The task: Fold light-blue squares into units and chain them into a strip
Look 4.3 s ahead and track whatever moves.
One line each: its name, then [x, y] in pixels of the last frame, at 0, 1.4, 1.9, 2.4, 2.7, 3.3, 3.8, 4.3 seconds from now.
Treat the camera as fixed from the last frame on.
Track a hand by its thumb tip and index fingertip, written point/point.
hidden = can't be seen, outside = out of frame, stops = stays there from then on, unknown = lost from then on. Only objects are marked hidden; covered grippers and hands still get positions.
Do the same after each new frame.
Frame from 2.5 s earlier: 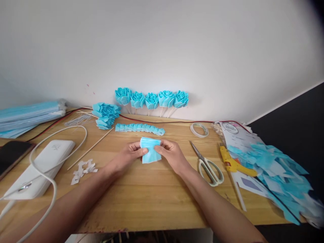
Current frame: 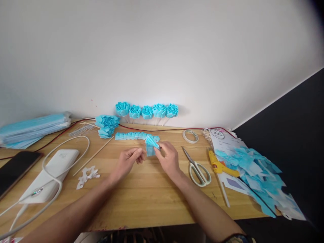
stack of light-blue squares: [151, 144] [144, 154] [144, 153] [144, 152] [143, 152] [144, 154] [142, 154] [145, 152]
left hand: [142, 149]/[144, 155] [148, 160]/[150, 152] [147, 156]/[149, 153] [146, 157]/[148, 148] [141, 152]/[145, 149] [143, 152]/[148, 150] [147, 158]/[148, 151] [146, 155]/[145, 144]
right hand: [156, 148]/[154, 147] [148, 155]/[146, 148] [145, 158]/[145, 144] [147, 155]/[145, 151] [147, 156]/[146, 152] [147, 156]/[146, 154] [146, 157]/[144, 155] [148, 156]/[149, 141]

